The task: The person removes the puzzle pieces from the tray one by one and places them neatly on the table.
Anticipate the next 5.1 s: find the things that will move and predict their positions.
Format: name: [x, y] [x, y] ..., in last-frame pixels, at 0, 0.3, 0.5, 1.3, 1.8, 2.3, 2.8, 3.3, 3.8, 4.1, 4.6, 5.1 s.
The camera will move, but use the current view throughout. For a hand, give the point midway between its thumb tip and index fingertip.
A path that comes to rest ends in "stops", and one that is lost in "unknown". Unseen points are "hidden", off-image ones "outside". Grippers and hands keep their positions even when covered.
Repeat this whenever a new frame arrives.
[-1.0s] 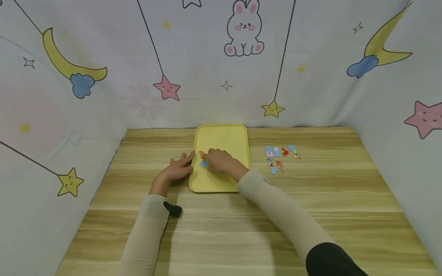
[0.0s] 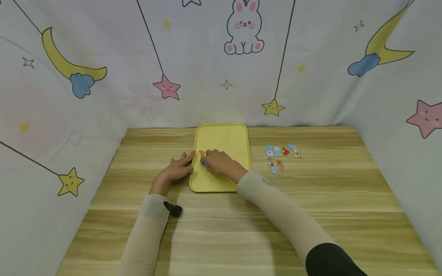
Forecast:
blue puzzle piece: [204, 165] [205, 166] [206, 167] [210, 168] [214, 165] [217, 163] [222, 163] [229, 160] [238, 160] [242, 160] [249, 159] [253, 159]
right hand: [201, 166] [203, 166] [203, 166] [207, 167] [212, 165] [215, 162] [220, 163] [227, 161] [235, 160] [238, 159] [244, 158] [249, 158]

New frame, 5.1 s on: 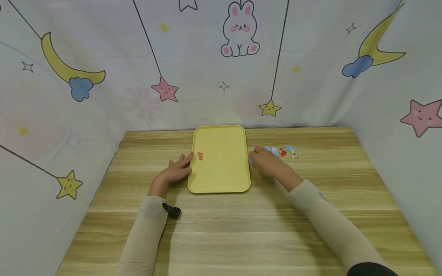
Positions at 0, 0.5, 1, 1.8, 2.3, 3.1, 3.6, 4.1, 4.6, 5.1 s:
blue puzzle piece: [251, 159] [259, 159] [267, 159] [282, 162] [286, 163] hidden hidden [288, 165] stops
right hand: [247, 158] [254, 159] [263, 157] [277, 162] [281, 164] [272, 158] [251, 154] [233, 149] [223, 148] [213, 150]

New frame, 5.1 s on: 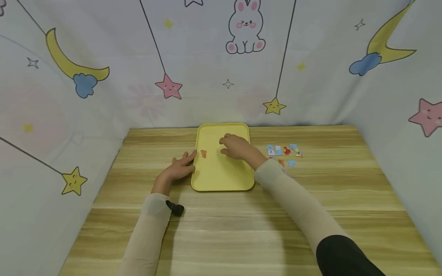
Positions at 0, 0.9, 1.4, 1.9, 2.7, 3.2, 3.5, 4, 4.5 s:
orange puzzle piece: [204, 154] [204, 154] [203, 153] hidden hidden hidden hidden [222, 154] [231, 152]
right hand: [217, 148] [202, 150] [201, 155] [201, 154] [205, 155] [213, 156] [217, 157] [224, 158] [231, 156]

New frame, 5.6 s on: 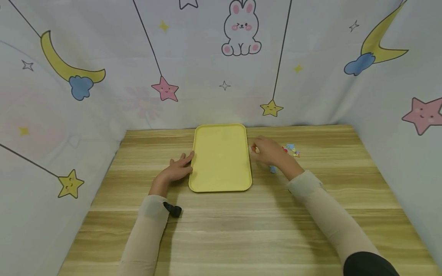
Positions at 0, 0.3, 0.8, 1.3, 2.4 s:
orange puzzle piece: [253, 149] [261, 148] [274, 148] [286, 151] [297, 161]
right hand: [249, 152] [256, 151] [268, 150] [281, 153] [294, 164]

